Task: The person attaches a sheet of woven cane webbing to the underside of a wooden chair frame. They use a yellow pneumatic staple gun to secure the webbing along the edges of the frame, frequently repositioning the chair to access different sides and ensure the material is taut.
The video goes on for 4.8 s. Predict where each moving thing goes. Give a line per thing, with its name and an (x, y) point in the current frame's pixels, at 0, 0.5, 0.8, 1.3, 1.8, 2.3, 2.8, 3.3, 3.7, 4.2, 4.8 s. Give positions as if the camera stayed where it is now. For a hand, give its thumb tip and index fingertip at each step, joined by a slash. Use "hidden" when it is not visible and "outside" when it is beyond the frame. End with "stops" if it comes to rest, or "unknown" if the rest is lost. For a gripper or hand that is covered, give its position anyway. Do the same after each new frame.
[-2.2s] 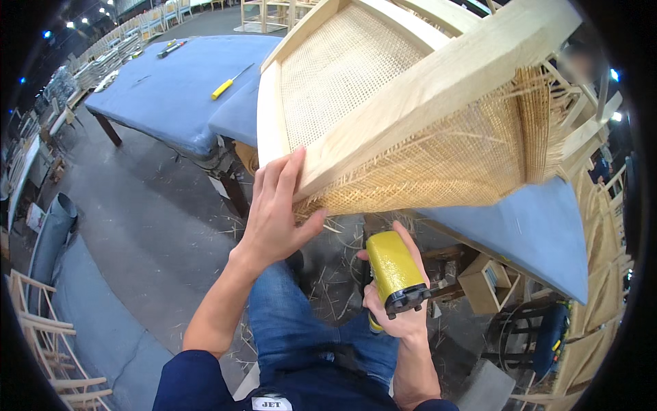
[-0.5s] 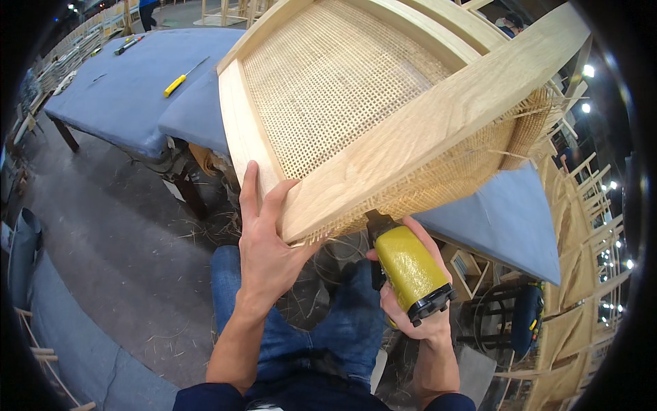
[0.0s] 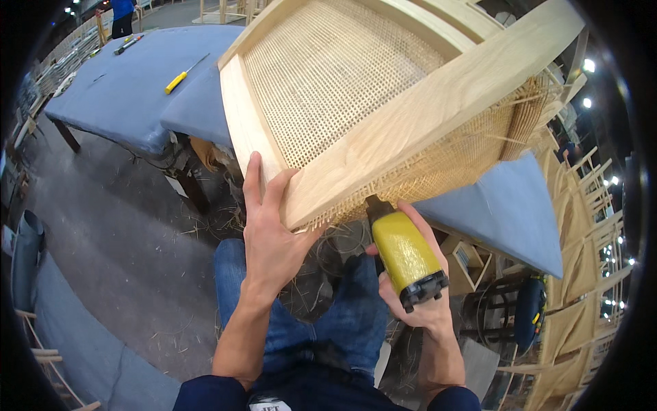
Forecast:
wooden chair with cane webbing: (395, 108) (391, 113) (394, 107) (386, 115) (375, 121) (376, 112) (380, 106) (380, 113) (377, 125) stops
yellow pneumatic staple gun: (404, 255) (403, 261) (399, 265) (388, 262) (381, 272) (371, 276) (362, 275) (355, 279) (340, 279) (330, 282) (326, 280)
left hand: (327, 220)/(293, 172) (331, 224)/(295, 174) (335, 220)/(297, 171) (331, 219)/(295, 172) (329, 220)/(296, 170) (317, 224)/(295, 170) (308, 224)/(297, 168) (301, 229)/(295, 167) (278, 199)/(293, 173) (266, 188)/(288, 171) (263, 187)/(285, 168)
right hand: (390, 276)/(403, 204) (381, 286)/(394, 213) (380, 289)/(396, 213) (372, 284)/(385, 208) (363, 288)/(378, 215) (356, 292)/(369, 218) (347, 290)/(360, 217) (342, 292)/(356, 221) (326, 298)/(341, 223) (311, 299)/(336, 228) (313, 308)/(332, 226)

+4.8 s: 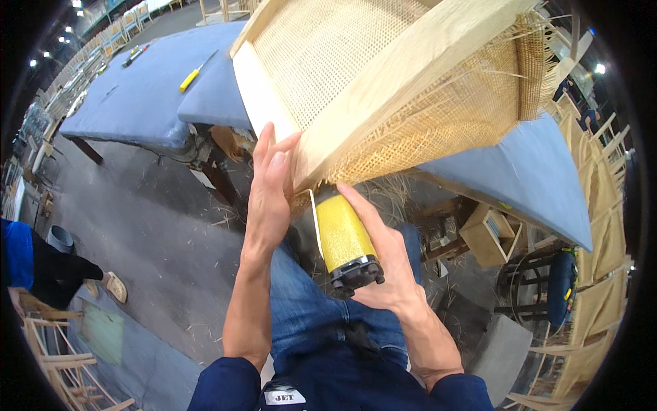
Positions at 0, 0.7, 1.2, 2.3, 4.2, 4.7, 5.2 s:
wooden chair with cane webbing: (385, 82) (412, 73) (423, 41) (478, 62) (399, 47) (413, 42) outside
yellow pneumatic staple gun: (346, 239) (492, 226) (524, 171) (516, 179) (522, 180) (533, 183) (533, 183)
left hand: (277, 152)/(299, 136) (319, 174)/(292, 125) (323, 178)/(292, 129) (466, 125)/(491, 110) (233, 133)/(241, 124) (237, 123)/(258, 115) (260, 130)/(272, 125)
right hand: (336, 271)/(347, 183) (495, 231)/(518, 189) (530, 178)/(547, 157) (526, 181)/(530, 160) (526, 168)/(532, 153) (555, 138)/(559, 132) unknown

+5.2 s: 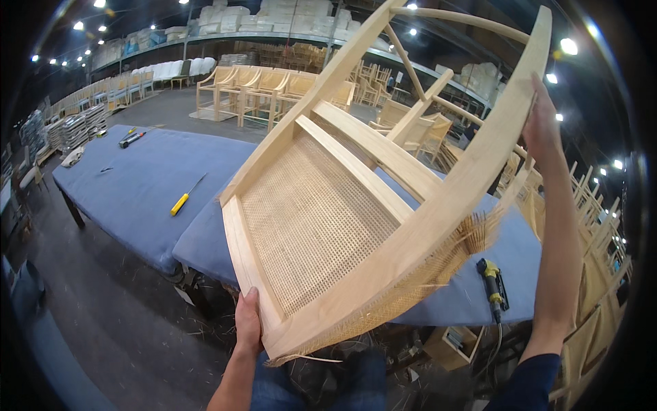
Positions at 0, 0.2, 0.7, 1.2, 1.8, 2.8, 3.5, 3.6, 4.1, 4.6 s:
wooden chair with cane webbing: (370, 195) (378, 199) (403, 223) (444, 242) (397, 242) (478, 262) (481, 182) (495, 188) (425, 189) (390, 189)
left hand: (251, 290)/(259, 282) (252, 292)/(261, 286) (219, 276)/(223, 290) (340, 60)/(321, 43) (397, 14)/(388, 7) outside unknown
right hand: (535, 80)/(524, 77) (522, 78)/(516, 77) (559, 112)/(548, 104) (605, 234)/(595, 198) (555, 330)/(565, 303) (453, 368)/(477, 355) (391, 241)/(396, 239) (405, 236)/(409, 241) (500, 238)/(516, 225) (518, 88)/(506, 97)

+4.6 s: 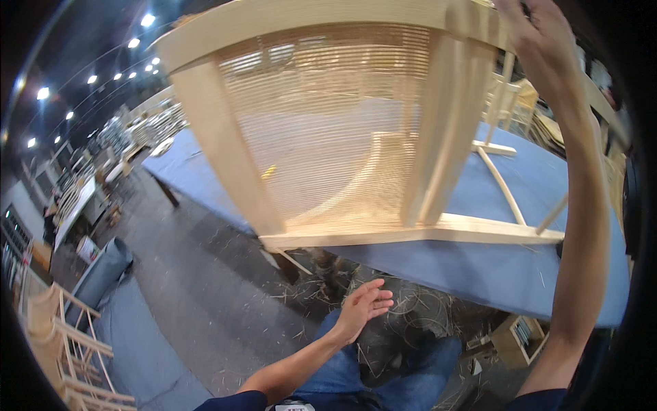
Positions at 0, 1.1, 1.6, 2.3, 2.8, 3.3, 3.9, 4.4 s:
wooden chair with cane webbing: (390, 134) hidden (342, 131) (397, 108) (422, 129) (448, 160) (452, 147) (455, 155)
left hand: (378, 289)/(384, 282) (202, 183)/(205, 168) (141, 146)/(172, 119) (209, 141)/(220, 121) (223, 195)/(234, 172) (195, 261)/(215, 229) (250, 245)/(271, 234) (266, 224)/(296, 223)

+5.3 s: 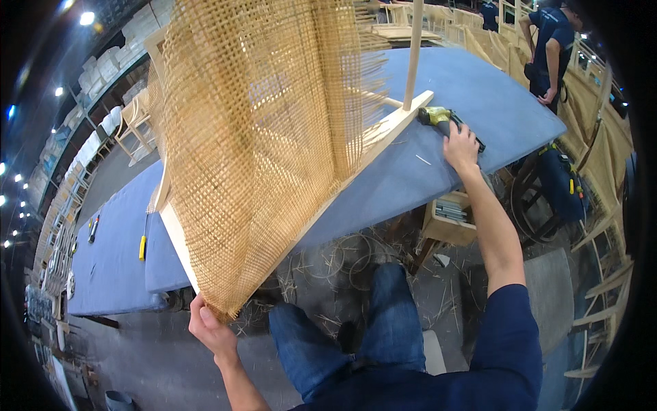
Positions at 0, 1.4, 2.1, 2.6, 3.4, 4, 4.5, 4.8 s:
wooden chair with cane webbing: (272, 134) (220, 163) (220, 159) (216, 130) (218, 127) (215, 141) (222, 148) (216, 130)
yellow pneumatic staple gun: (450, 125) (463, 149) stops
left hand: (201, 305)/(206, 293) (150, 317)/(167, 318) (254, 311)/(248, 299) (248, 278)/(253, 265) (250, 265)/(255, 255) (248, 261)/(261, 248) (254, 259)/(259, 256) (256, 256)/(258, 255)
right hand: (443, 139)/(446, 123) (337, 248)/(335, 232) (274, 257)/(271, 247) (265, 251)/(262, 251) (267, 251)/(265, 256) (264, 254)/(262, 251) (265, 247)/(262, 250) (257, 247)/(261, 260)

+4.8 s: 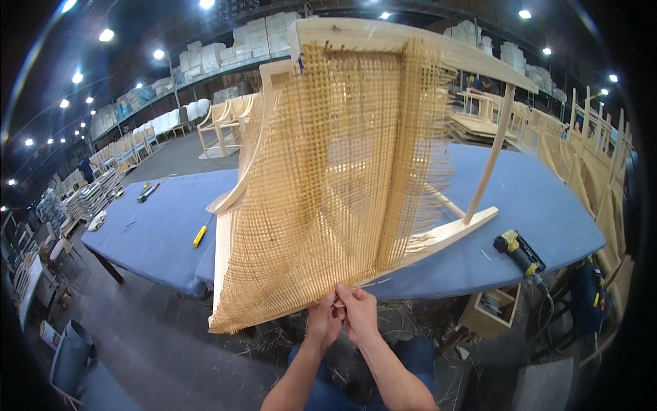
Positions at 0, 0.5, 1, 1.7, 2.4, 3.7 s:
wooden chair with cane webbing: (344, 175) (347, 171) (345, 173) (340, 196) (350, 175) (342, 207)
left hand: (330, 292)/(332, 292) (331, 287)/(337, 295) (330, 287)/(336, 299) (332, 284)/(331, 277) (336, 286)/(329, 273) (334, 287)/(326, 273)
right hand: (340, 284)/(339, 297) (341, 286)/(343, 297) (340, 287)/(340, 301) (367, 288)/(365, 282) (361, 273)/(365, 284) (513, 246)/(518, 232)

